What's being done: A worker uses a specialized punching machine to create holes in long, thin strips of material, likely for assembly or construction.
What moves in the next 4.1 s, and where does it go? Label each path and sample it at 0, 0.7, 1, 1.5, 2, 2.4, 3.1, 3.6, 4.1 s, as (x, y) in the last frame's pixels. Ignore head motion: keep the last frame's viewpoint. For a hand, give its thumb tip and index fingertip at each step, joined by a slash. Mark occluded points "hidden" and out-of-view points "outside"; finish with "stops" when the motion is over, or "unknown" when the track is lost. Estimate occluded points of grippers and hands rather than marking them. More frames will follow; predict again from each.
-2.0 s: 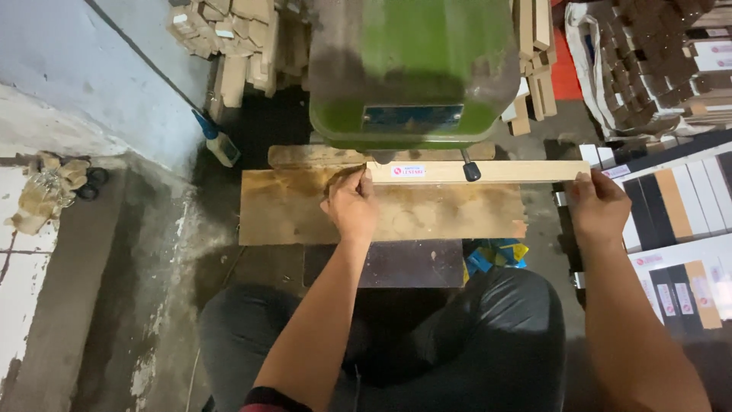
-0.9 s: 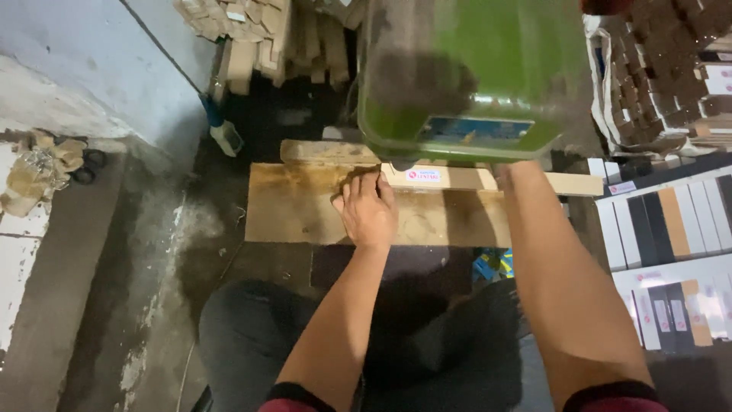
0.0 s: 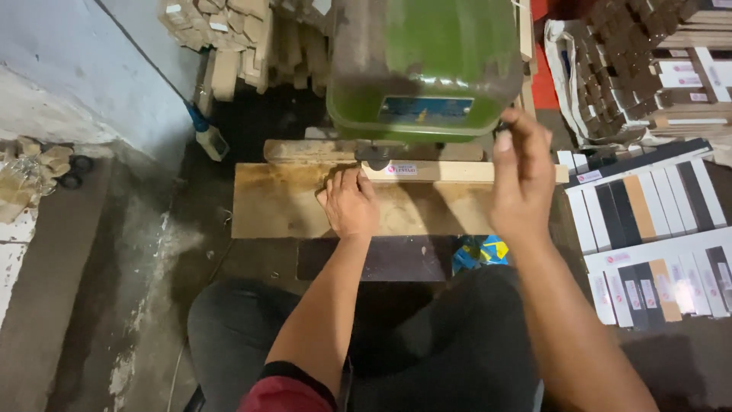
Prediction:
light wood strips with pink label: (463, 172) (465, 172) (467, 170) (469, 171) (468, 170) (467, 171) (390, 180) (325, 170) (325, 167)
drill press feed handle with black knobs: (502, 128) (486, 145) (516, 110) (462, 166) stops
left hand: (360, 173)/(360, 176) (363, 171)/(360, 174) (362, 173)/(361, 174) (362, 174)/(361, 176) (364, 172)/(361, 174) (364, 170)/(361, 173) (274, 186)/(276, 187) (210, 173)/(211, 175) (214, 171)/(214, 170)
right hand: (507, 139)/(499, 113) (489, 158)/(490, 139) (506, 116)/(513, 92) (503, 43)/(503, 26) (465, 126)/(460, 122) (554, 166)/(560, 156) (497, 192)/(493, 191) (434, 174)/(433, 172) (440, 174)/(435, 174)

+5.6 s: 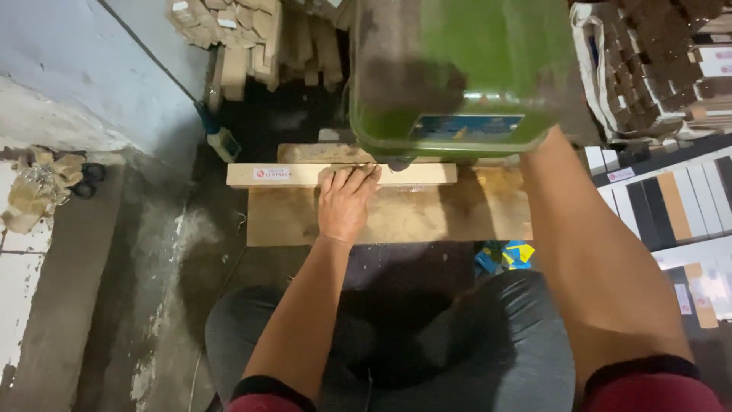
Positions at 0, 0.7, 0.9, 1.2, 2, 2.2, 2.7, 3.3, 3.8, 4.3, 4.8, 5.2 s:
light wood strips with pink label: (341, 174) (341, 177) (341, 177) (340, 175) (343, 176) (343, 177) (342, 175) (342, 175) (306, 180) (293, 175) stops
drill press feed handle with black knobs: hidden (538, 155) (522, 164) (522, 161) (572, 106) (489, 181) (493, 163) (489, 170) (489, 170) (489, 170) (489, 170) (478, 172)
left hand: (377, 187)/(378, 172) (375, 187)/(376, 173) (377, 187)/(375, 173) (374, 186)/(375, 173) (363, 188)/(377, 173) (364, 190)/(377, 172) (374, 186)/(376, 175) (251, 179)/(221, 174) (200, 189)/(188, 190) (186, 182)/(177, 179) (364, 187)/(361, 169) (375, 187)/(378, 174)
right hand: (494, 74)/(476, 73) (539, 173)/(530, 142) (532, 189)/(525, 160) (529, 187)/(525, 157) (569, 97)/(567, 89) (558, 43)/(551, 29) (497, 134)/(487, 136) (454, 182)/(458, 180) (417, 183)/(419, 184) (408, 179)/(407, 178) (476, 180)/(463, 188) (488, 174)/(476, 186)

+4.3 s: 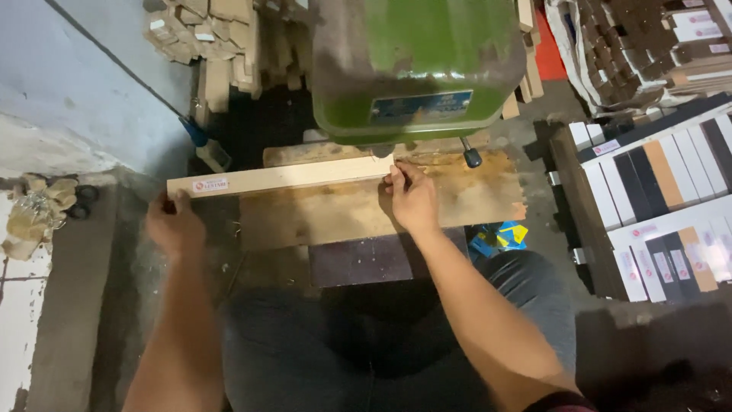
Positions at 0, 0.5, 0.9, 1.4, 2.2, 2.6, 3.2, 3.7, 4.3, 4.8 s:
drill press feed handle with black knobs: (471, 154) (471, 154) (459, 155) (463, 157) (508, 111) (486, 135) (511, 111) (461, 160) (460, 143) (463, 155)
left hand: (178, 194)/(169, 192) (351, 182)/(345, 164) (362, 182)/(364, 169) (359, 179)/(362, 169) (356, 178)/(362, 166) (358, 178)/(358, 167) (349, 185)/(362, 167) (347, 185)/(364, 166) (358, 180)/(363, 167) (218, 181)/(174, 184)
right hand: (394, 170)/(393, 170) (458, 164)/(447, 174) (467, 156)/(457, 169) (451, 104)/(444, 116) (514, 135)/(509, 98) (504, 165)/(497, 133) (509, 114)/(506, 91) (527, 10)/outside (479, 135)/(463, 143) (404, 169)/(404, 172)

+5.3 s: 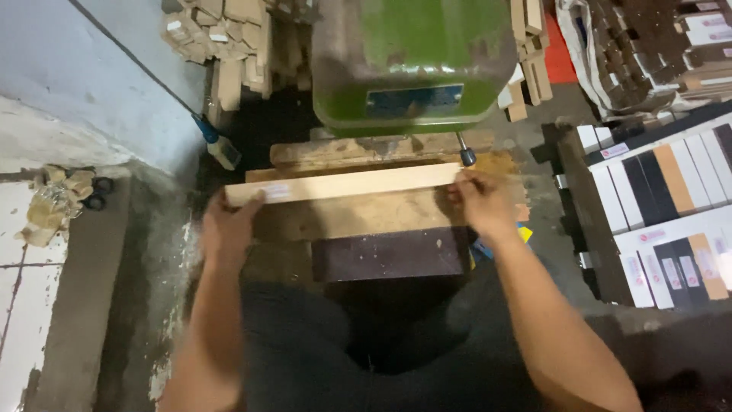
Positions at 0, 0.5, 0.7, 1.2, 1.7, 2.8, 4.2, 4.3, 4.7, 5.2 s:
light wood strips with pink label: (344, 184) (434, 170) (443, 166) (440, 165) (440, 164) (439, 159) (438, 158) (440, 158) (382, 183) (313, 173)
drill press feed handle with black knobs: (467, 154) (467, 154) (467, 154) (468, 156) (499, 143) (473, 154) stops
left hand: (266, 190)/(230, 186) (362, 184)/(351, 162) (367, 181)/(362, 159) (365, 181)/(363, 162) (361, 181)/(362, 160) (358, 175)/(355, 159) (354, 174)/(355, 159) (353, 175)/(354, 159) (279, 198)/(273, 175) (237, 189)/(225, 170)
right hand: (453, 178)/(454, 176) (560, 165)/(561, 166) (557, 157)/(567, 158) (484, 159)/(478, 150) (454, 128)/(465, 138) (458, 170)/(455, 152) (552, 160)/(545, 126) (555, 154)/(548, 130) (489, 201)/(487, 171) (409, 181)/(415, 153)

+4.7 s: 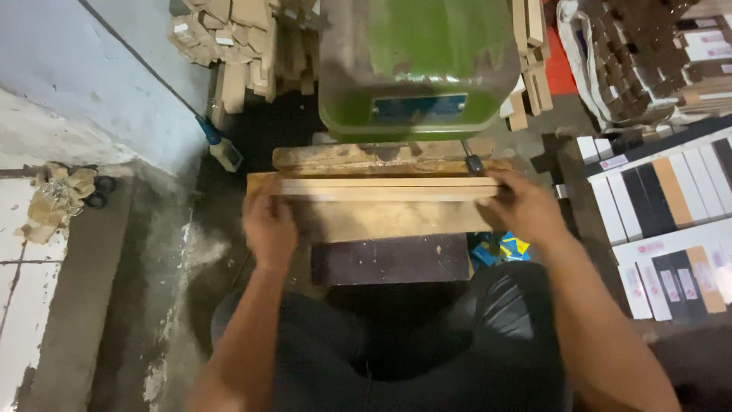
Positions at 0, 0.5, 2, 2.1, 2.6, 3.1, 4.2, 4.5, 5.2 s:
light wood strips with pink label: (383, 189) (315, 178) (315, 182) (314, 182) (312, 181) (314, 174) (312, 173) (305, 194) outside
left hand: (281, 202)/(275, 179) (238, 192)/(228, 173) (378, 187)/(375, 169) (378, 187)/(375, 169) (378, 180)/(377, 163) (378, 177)/(378, 161) (332, 185)/(331, 157) (327, 199)/(333, 171) outside
right hand: (489, 208)/(487, 178) (410, 187)/(416, 160) (452, 146)/(457, 159) (451, 144)/(456, 154) (468, 159)/(463, 169) (457, 152)/(460, 174) (528, 222)/(508, 215) (509, 272)/(491, 259) outside

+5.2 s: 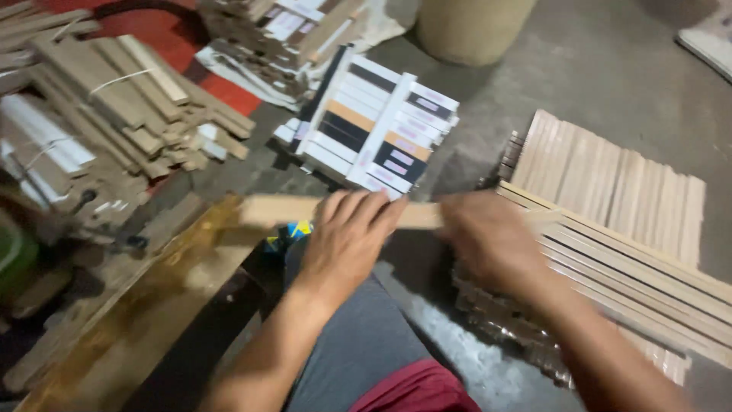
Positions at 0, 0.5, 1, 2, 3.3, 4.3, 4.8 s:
light wood strips with pink label: (395, 215) (639, 217) (617, 225) hidden hidden hidden hidden
black and white strips with pink label: (319, 98) (319, 98) (319, 98) (323, 87) (245, 145) (148, 285) (137, 288)
left hand: (393, 225)/(404, 202) (528, 280)/(554, 235) (527, 274)/(547, 235) (188, 316)/(188, 310) (241, 305)/(227, 287) (45, 388)/(50, 400) (40, 395)/(45, 396)
right hand: (454, 220)/(455, 230) (670, 232)/(673, 236) (623, 220)/(625, 225) (291, 132)/(327, 133) (241, 248)/(244, 237) (223, 206)/(240, 192) (219, 212)/(227, 208)

